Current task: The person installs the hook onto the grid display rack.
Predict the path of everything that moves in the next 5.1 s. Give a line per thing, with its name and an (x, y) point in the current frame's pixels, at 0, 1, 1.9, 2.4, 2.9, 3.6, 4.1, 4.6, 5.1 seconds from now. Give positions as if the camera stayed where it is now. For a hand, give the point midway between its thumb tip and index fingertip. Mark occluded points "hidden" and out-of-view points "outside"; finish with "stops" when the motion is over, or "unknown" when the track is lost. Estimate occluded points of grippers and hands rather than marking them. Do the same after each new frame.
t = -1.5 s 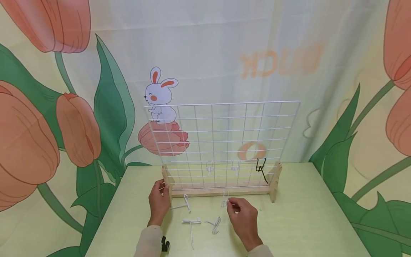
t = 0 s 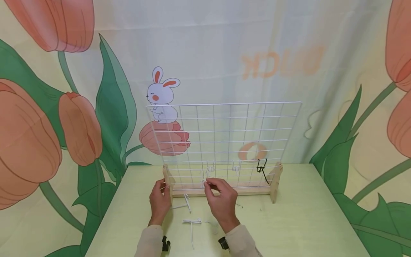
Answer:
white wire hook: (205, 182) (193, 175) (187, 173) (184, 168) (182, 167) (182, 172) stops
right hand: (205, 177) (196, 169) (189, 167) (185, 163) (183, 163) (182, 169) (186, 177) (197, 189) (211, 201)

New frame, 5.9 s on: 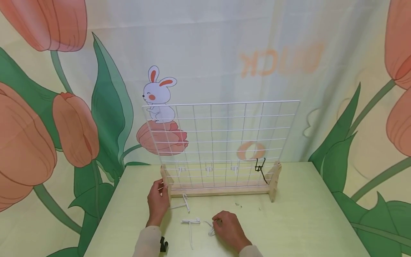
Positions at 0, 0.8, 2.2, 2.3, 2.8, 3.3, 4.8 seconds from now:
right hand: (213, 214) (213, 225) (212, 218) (212, 219) (214, 225) (214, 225) (219, 212)

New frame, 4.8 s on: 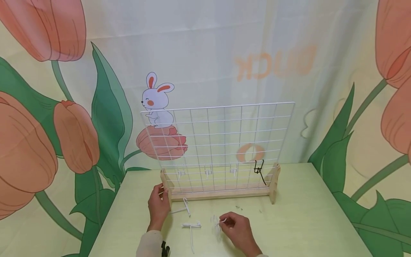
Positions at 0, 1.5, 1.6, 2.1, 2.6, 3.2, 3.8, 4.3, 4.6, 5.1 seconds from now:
white wire hook: (217, 224) (230, 202) (233, 200) (248, 176) (256, 157) (253, 150) (248, 151) stops
right hand: (219, 214) (231, 194) (233, 193) (247, 172) (255, 155) (251, 146) (246, 146) (244, 151) (244, 154) (245, 159)

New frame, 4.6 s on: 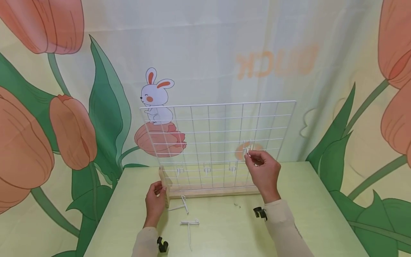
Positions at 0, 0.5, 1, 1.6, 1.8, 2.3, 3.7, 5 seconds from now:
right hand: (244, 152) (245, 158) (240, 173) (220, 199) (214, 205) (201, 214) (189, 222) (196, 220)

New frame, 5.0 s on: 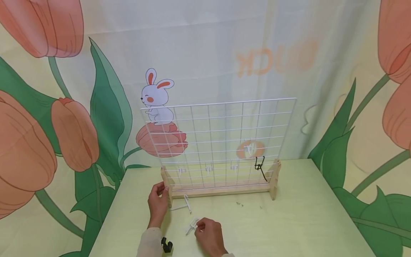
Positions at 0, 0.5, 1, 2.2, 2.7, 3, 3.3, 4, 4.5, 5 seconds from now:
white wire hook: (193, 226) (196, 225) (203, 215) (215, 181) (218, 159) (219, 154) (219, 151) (219, 153) stops
right hand: (198, 220) (201, 213) (207, 204) (218, 177) (220, 157) (220, 152) (219, 148) (217, 152) (216, 156) (218, 161)

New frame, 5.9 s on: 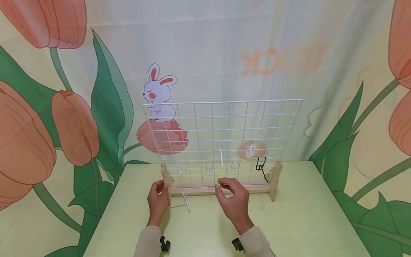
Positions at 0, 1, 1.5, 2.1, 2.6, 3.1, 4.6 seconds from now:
right hand: (215, 179) (193, 193) (189, 197) (189, 199) (192, 197) (195, 194) (188, 200)

